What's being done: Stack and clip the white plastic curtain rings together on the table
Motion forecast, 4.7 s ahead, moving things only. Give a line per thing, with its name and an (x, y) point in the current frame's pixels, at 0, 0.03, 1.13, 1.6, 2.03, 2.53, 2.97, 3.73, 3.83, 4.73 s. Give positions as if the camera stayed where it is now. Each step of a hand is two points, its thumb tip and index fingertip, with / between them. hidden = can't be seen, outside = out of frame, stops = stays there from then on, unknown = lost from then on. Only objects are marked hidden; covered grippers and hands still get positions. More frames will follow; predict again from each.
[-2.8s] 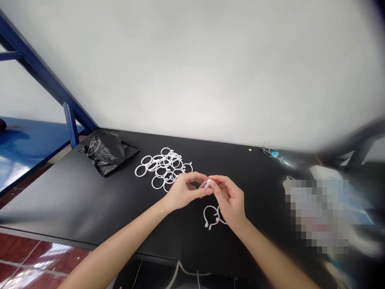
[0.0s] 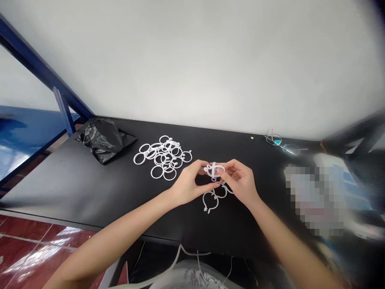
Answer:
white curtain ring: (214, 170) (214, 170) (217, 160) (211, 172) (211, 178) (176, 154) (166, 153) hidden hidden hidden
white curtain ring: (212, 171) (212, 171) (213, 183) (213, 183) (213, 183) (213, 183) (213, 183) (215, 172) (216, 174) (213, 177)
left hand: (219, 186)/(214, 169) (218, 183)/(213, 168) (211, 178)/(211, 168) (214, 182)/(215, 169) (214, 188)/(218, 177) (185, 163)/(185, 149) (173, 159)/(171, 146) (216, 188)/(216, 168) (219, 188)/(217, 167) (217, 182)/(217, 172)
right hand: (217, 170)/(222, 174) (217, 171)/(222, 174) (218, 171)/(215, 172) (217, 177)/(212, 168) (215, 175)/(214, 179) (227, 164)/(222, 160) (223, 166)/(220, 167) (218, 167)/(218, 171) (216, 168)/(216, 170) (221, 173)/(217, 176)

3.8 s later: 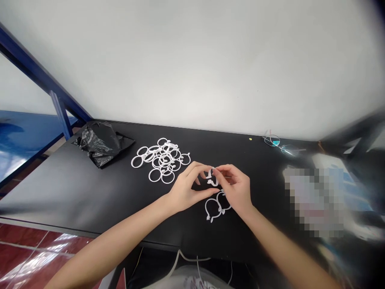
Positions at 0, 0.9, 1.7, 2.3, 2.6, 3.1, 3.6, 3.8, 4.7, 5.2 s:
white curtain ring: (213, 177) (211, 180) (175, 158) hidden hidden hidden hidden hidden hidden hidden
white curtain ring: (212, 208) (212, 208) (212, 208) (212, 208) (209, 187) (206, 177) (206, 182) (207, 183) hidden hidden
left hand: (216, 191)/(214, 169) (214, 185)/(215, 174) (180, 158)/(181, 155) (192, 163)/(194, 164) (211, 192)/(212, 174) (208, 182)/(216, 164) (214, 189)/(215, 179) (213, 188)/(216, 181) (178, 154)/(179, 148) (217, 207)/(221, 194)
right hand: (214, 171)/(214, 173) (219, 176)/(214, 178) (224, 169)/(221, 164) (211, 200)/(210, 196) (211, 182)/(213, 186) (213, 177)/(211, 172) (214, 181)/(209, 182) (213, 181)/(209, 184) (226, 169)/(222, 168) (228, 167)/(224, 166)

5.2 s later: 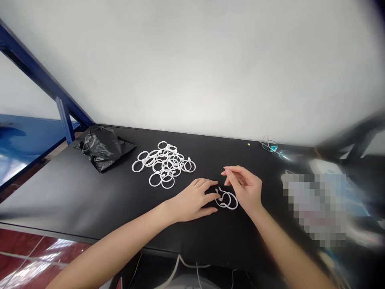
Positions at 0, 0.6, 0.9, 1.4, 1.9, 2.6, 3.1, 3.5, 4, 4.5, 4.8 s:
white curtain ring: (224, 199) (208, 186) (203, 182) (202, 178) (198, 177) (198, 179) (201, 185) (202, 187) (204, 189) (181, 165) hidden
white curtain ring: (230, 201) (217, 191) (209, 186) (200, 189) (210, 180) (216, 177) (215, 176) (215, 176) (215, 176) (216, 179) (216, 180)
left hand: (217, 212)/(221, 198) (207, 190)/(207, 191) (205, 184)/(207, 186) (202, 175)/(201, 175) (200, 172)/(197, 172) (204, 176)/(201, 169) (209, 186)/(213, 179) (207, 185)/(207, 189) (204, 183)/(203, 197) (188, 164)/(183, 161) (180, 159)/(177, 156)
right hand: (227, 172)/(224, 171) (215, 178)/(214, 178) (212, 181)/(210, 180) (213, 183)/(209, 182) (209, 182)/(212, 186) (212, 180)/(215, 185) (209, 183)/(210, 183) (208, 186)/(206, 185) (207, 187)/(205, 189) (212, 183)/(210, 174) (214, 183)/(208, 174)

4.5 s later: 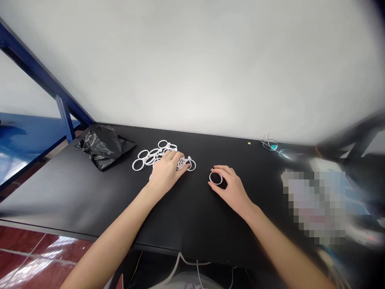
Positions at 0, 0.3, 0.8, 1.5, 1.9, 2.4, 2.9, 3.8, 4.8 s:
pile of white curtain rings: (162, 158) (162, 158) (162, 158) (162, 158) (162, 158) (162, 158) (159, 164) (202, 174) (209, 175)
white curtain ring: (216, 178) (217, 179) (210, 179) (206, 181) (198, 172) (163, 162) hidden hidden hidden
left hand: (188, 163)/(183, 160) (180, 158)/(177, 155) (213, 186)/(215, 173) (213, 188)/(213, 178) (202, 177)/(203, 166) (171, 165)/(172, 156) (161, 170)/(154, 143) (201, 178)/(204, 163) (203, 188)/(208, 168)
right hand: (212, 181)/(210, 173) (214, 182)/(209, 172) (210, 186)/(212, 172) (216, 179)/(212, 180) (220, 174)/(215, 168) (217, 173)/(214, 170) (170, 186)/(173, 148) (203, 181)/(201, 162) (209, 185)/(210, 167)

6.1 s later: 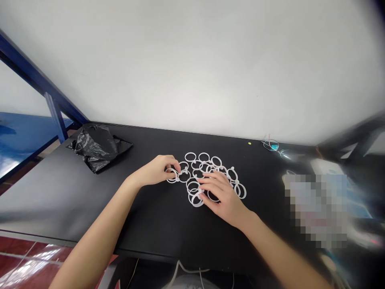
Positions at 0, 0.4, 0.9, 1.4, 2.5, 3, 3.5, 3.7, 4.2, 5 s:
stack of white curtain rings: (173, 175) (174, 177) (184, 185) (179, 192) (194, 188) (198, 192) (200, 192) (199, 193) (194, 193) (192, 194)
white curtain ring: hidden hidden (205, 193) (204, 193) (209, 180) (207, 180) (205, 186) (206, 189) hidden hidden
white curtain ring: hidden hidden hidden hidden (228, 210) (222, 207) (228, 211) (230, 213) (229, 201) (204, 185)
left hand: (176, 173)/(179, 174) (172, 174)/(177, 170) (186, 179)/(189, 181) (178, 186)/(186, 186) (200, 182)/(201, 179) (196, 188)/(209, 166) (205, 185)/(209, 166) (206, 186)/(209, 169) (207, 184)/(204, 185) (204, 180)/(203, 180)
right hand: (203, 192)/(200, 191) (203, 193)/(195, 196) (207, 189)/(202, 189) (206, 190)/(203, 189) (209, 193)/(210, 188) (205, 188)/(205, 187) (212, 189)/(210, 188) (216, 190)/(214, 186) (216, 181)/(217, 181) (212, 192)/(209, 182)

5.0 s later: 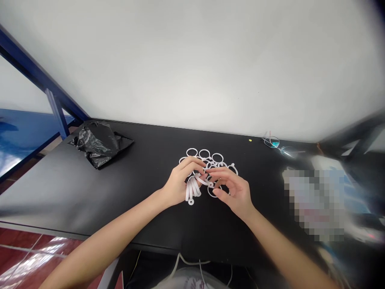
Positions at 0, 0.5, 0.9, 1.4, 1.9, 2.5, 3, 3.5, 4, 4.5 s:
stack of white curtain rings: (193, 189) (190, 182) (189, 182) (194, 189) (196, 189) (193, 187) (199, 196) (210, 196) (211, 198) (211, 202)
left hand: (205, 176)/(204, 175) (202, 170)/(198, 171) (203, 171)/(195, 173) (208, 181)/(206, 174) (208, 179)/(203, 178) (206, 168)/(216, 170) (218, 181)/(229, 185) (212, 193)/(220, 183) (209, 194)/(212, 191) (209, 198)/(218, 194)
right hand: (213, 187)/(210, 177) (197, 197)/(194, 194) (203, 190)/(205, 194) (215, 180)/(212, 185) (208, 191)/(208, 177) (206, 198)/(205, 184) (192, 221)/(198, 215) (197, 212)/(200, 223) (200, 206)/(190, 223) (199, 199)/(194, 231)

